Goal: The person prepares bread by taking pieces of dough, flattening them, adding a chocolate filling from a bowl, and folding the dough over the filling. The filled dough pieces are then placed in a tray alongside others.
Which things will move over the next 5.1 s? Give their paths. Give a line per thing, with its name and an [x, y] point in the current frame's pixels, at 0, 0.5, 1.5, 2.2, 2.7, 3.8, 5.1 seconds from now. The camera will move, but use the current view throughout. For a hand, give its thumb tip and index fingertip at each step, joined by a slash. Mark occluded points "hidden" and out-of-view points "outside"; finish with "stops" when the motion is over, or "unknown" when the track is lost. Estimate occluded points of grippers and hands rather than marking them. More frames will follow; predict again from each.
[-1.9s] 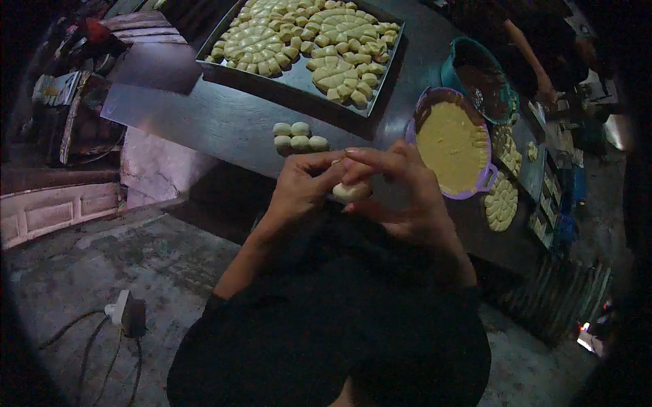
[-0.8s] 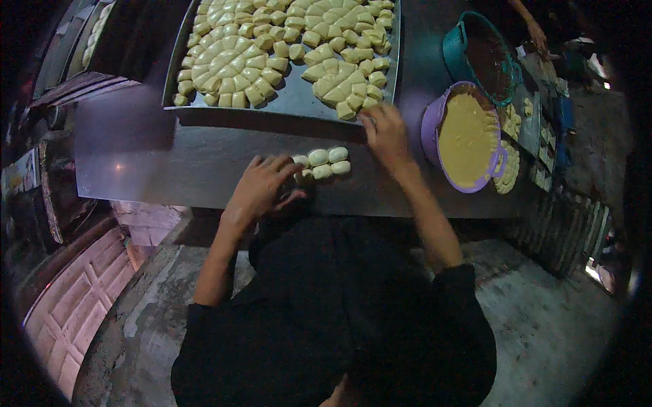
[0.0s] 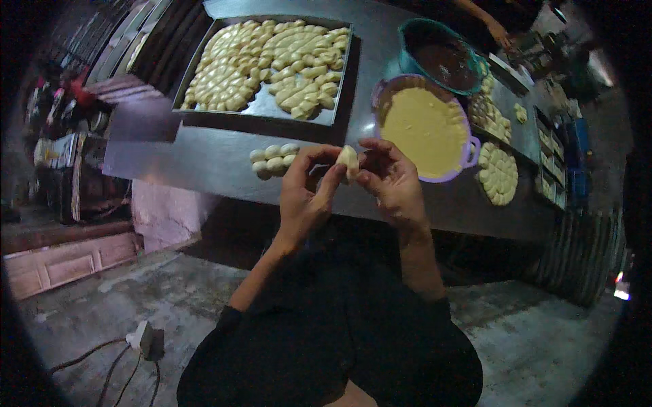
pale dough piece: [348, 161] [388, 115] [429, 69] [416, 111] [377, 167] [291, 180] hidden
pale dough piece: hidden hidden hidden hidden hidden [306, 88] [313, 125]
left hand: [342, 169]/[337, 150] [386, 220]/[418, 162] [377, 76]/[380, 70] [413, 129]/[410, 100] [365, 154]/[369, 147] [287, 174]/[289, 165] [281, 154]/[280, 144]
right hand: [356, 174]/[355, 151] [398, 162]/[406, 120] [431, 58]/[430, 58] [422, 142]/[427, 101] [387, 194]/[388, 183] [277, 185]/[294, 155] [322, 132]/[319, 119]

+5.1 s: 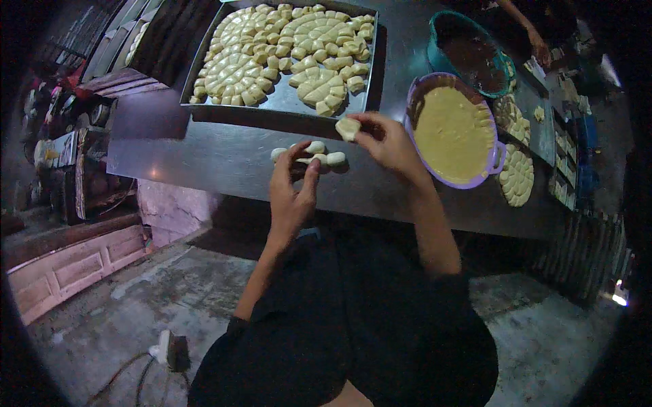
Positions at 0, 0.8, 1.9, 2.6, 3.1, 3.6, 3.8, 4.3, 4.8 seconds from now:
pale dough piece: [347, 128] [449, 184] [436, 54] [477, 169] [390, 159] [291, 155] [284, 158] [334, 158] hidden
left hand: [315, 162]/[313, 150] [434, 216]/[451, 168] [412, 64]/[425, 74] [456, 165]/[461, 150] [427, 225]/[435, 208] [303, 142]/[327, 148] [298, 159]/[304, 163] [296, 143]/[302, 137] [289, 159]/[287, 135]
right hand: [356, 135]/[352, 120] [433, 183]/[456, 122] [450, 65]/[445, 51] [461, 201]/[474, 180] [437, 233]/[440, 226] [311, 179]/[306, 130] [288, 176]/[301, 150] [348, 150]/[347, 144] [324, 162]/[320, 130]

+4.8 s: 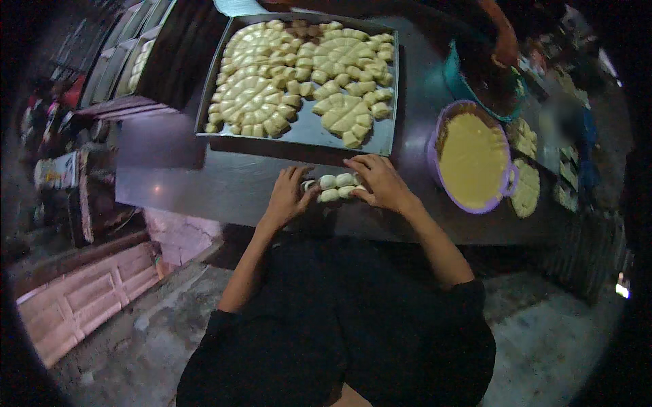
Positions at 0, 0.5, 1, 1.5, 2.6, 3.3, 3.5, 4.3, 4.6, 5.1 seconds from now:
cluster of dough balls: [336, 187] [326, 187] [216, 161] [122, 61] [115, 74] stops
pale dough piece: hidden hidden hidden hidden [222, 117] [400, 201] [424, 169] [468, 102] [475, 89] [447, 150]
left hand: [316, 191]/[314, 166] [316, 196]/[315, 177] [163, 145]/[166, 132] [132, 201]/[139, 188] [179, 176]/[186, 167] [397, 237]/[395, 196] [391, 285]/[422, 230] [404, 135]/[408, 130] [410, 137]/[416, 136] [423, 130]/[440, 133]
right hand: [352, 193]/[347, 163] [337, 191]/[320, 187] [214, 123]/[199, 145] [118, 49]/[118, 52] [217, 112]/[212, 106] [396, 203]/[399, 181] [399, 222]/[408, 179] [473, 80]/[472, 83] [480, 77]/[472, 82] [476, 152]/[472, 132]

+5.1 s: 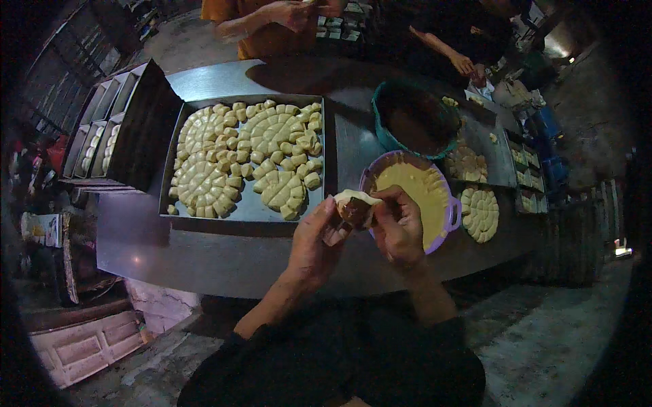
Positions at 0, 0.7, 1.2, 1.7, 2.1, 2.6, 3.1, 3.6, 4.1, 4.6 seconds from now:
pale dough piece: [352, 211] [362, 281] [333, 311] [251, 279] [256, 265] [249, 260] stops
pale dough piece: hidden hidden hidden hidden [250, 164] [251, 159] [240, 273] [334, 183] [387, 133] [399, 134]
left hand: [324, 199]/[347, 196] [354, 272]/[364, 262] [318, 313]/[321, 295] [242, 271]/[254, 270] [223, 253]/[221, 243] [203, 268]/[204, 262] [242, 262]/[243, 247] [367, 330]/[378, 282] [342, 210]/[334, 186] [328, 180]/[336, 173]
right hand: [378, 207]/[374, 188] [377, 294]/[374, 293] [331, 325]/[320, 312] [248, 291]/[239, 264] [259, 268]/[264, 255] [265, 167]/[263, 157] [259, 254]/[254, 231] [360, 290]/[363, 239] [391, 140]/[388, 131] [407, 121]/[402, 126]

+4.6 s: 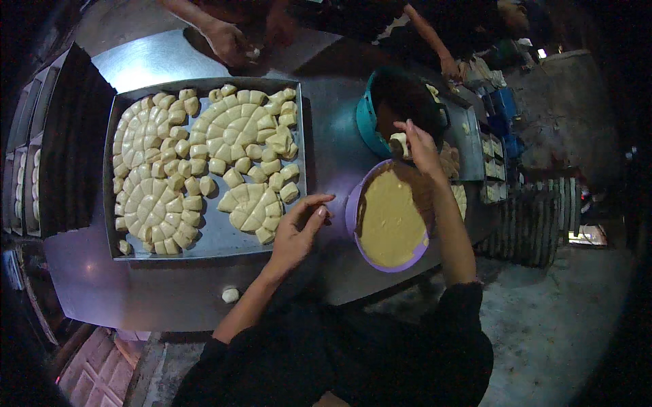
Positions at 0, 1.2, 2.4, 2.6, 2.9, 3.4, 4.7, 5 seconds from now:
pale dough piece: [399, 146] [409, 378] [236, 312] [231, 295] stops
pale dough piece: hidden hidden hidden hidden [222, 183] [228, 185] [406, 309] [373, 283]
left hand: [324, 211]/[330, 198] [386, 343]/[387, 327] [224, 309]/[220, 296] [186, 293]/[190, 278] [212, 279]/[215, 264] [200, 297]/[198, 283] [417, 349]/[429, 309] [389, 311]/[378, 250]
right hand: [406, 128]/[395, 128] [399, 357]/[404, 366] [247, 299]/[242, 284] [236, 273]/[230, 266] [246, 250]/[244, 241] [227, 180]/[228, 172] [403, 301]/[400, 276] [384, 279]/[385, 233]

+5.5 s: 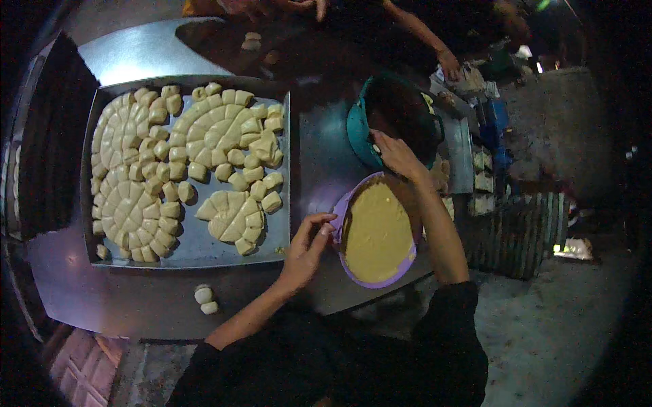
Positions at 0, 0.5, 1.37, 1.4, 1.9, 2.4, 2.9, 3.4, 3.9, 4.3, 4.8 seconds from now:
pale dough piece: [376, 149] [370, 190] [386, 358] [382, 361] [377, 391] [314, 382] [236, 305] [226, 306] stops
pale dough piece: hidden hidden hidden hidden hidden [266, 204] [266, 204] [266, 204] [265, 252] [379, 342] [364, 333]
left hand: [327, 231]/[327, 216] [326, 229]/[331, 214] [375, 355]/[376, 334] [369, 358]/[372, 337] [377, 382]/[375, 370] [304, 372]/[307, 358] [198, 320]/[197, 307] [169, 311]/[170, 303] [235, 340]/[231, 327] [372, 362]/[373, 345] [380, 352]/[369, 300]
right hand: [375, 133]/[371, 127] [386, 174]/[374, 159] [383, 356]/[393, 361] [382, 359]/[390, 365] [385, 378]/[387, 381] [317, 378]/[308, 381] [238, 304]/[239, 293] [266, 238]/[262, 229] [281, 254]/[274, 245] [372, 341]/[377, 317] [390, 335]/[393, 287]

